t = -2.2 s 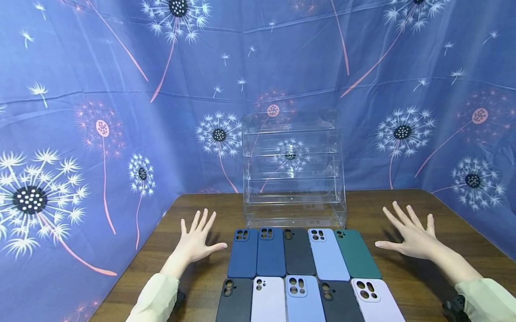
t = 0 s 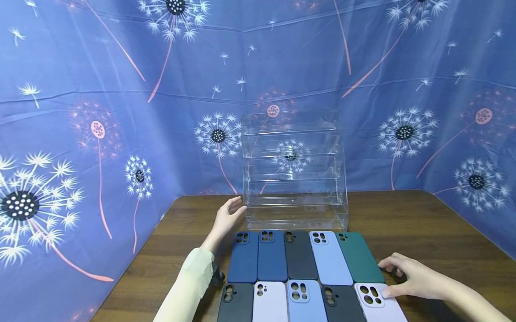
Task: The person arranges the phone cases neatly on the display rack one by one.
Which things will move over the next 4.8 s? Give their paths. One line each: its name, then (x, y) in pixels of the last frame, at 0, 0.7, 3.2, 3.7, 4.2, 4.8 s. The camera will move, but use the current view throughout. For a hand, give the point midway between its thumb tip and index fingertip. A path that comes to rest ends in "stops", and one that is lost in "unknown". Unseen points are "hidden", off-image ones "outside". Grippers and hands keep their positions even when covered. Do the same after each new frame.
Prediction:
lilac phone case with large camera cutout: (381, 305) (391, 308) hidden hidden (405, 267) (392, 231)
right hand: (392, 281) (403, 297) unknown

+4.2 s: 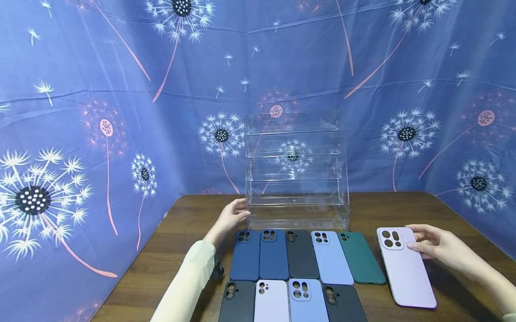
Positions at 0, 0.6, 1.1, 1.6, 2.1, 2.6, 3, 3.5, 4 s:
lilac phone case with large camera cutout: (406, 267) (392, 230) (383, 197) (371, 167) (358, 135) (343, 115) (335, 103) (323, 96) (316, 97)
left hand: (252, 207) (251, 197) stops
right hand: (414, 239) (413, 207) (407, 175) (396, 146) (386, 114) (367, 97) (359, 85) (346, 78) (337, 81)

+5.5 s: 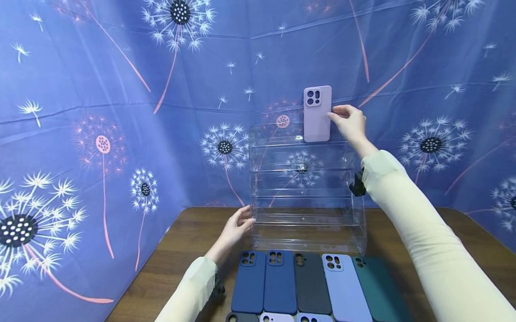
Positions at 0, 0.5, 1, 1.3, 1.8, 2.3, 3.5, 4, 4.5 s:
right hand: (339, 108) (351, 113) (366, 128) (367, 142) (366, 180) (364, 224) (365, 313) outside outside

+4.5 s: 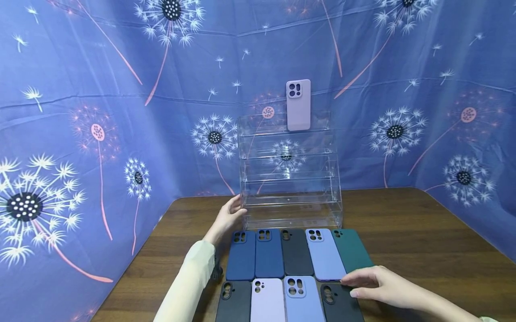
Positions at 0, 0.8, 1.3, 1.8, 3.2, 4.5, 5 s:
black phone case: (340, 304) (341, 305) (345, 302) (346, 293) (341, 216) (299, 119) (288, 105)
right hand: (356, 288) (355, 299) (360, 302) (355, 277) (359, 189) (318, 96) (304, 82)

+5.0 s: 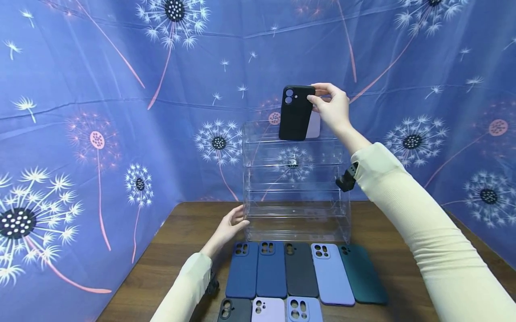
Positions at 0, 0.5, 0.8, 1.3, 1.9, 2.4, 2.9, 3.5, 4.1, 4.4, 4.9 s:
black phone case: (296, 113) (289, 108) (283, 105) (277, 112) (274, 115) stops
right hand: (315, 89) (308, 86) (302, 85) (292, 91) (291, 100) (287, 111) (289, 114) (292, 118) (303, 123) (312, 130) (314, 145)

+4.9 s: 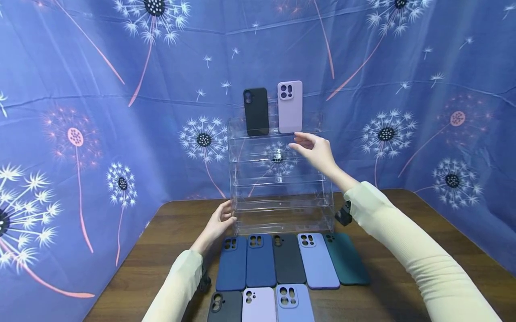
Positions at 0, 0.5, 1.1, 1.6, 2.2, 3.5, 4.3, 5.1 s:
light blue phone case: (294, 305) (294, 305) (294, 305) (294, 305) (294, 305) (294, 305) (301, 311) (303, 312)
right hand: (298, 139) (298, 159) (303, 196) (308, 224) (308, 256) (308, 298) (312, 305) (319, 316)

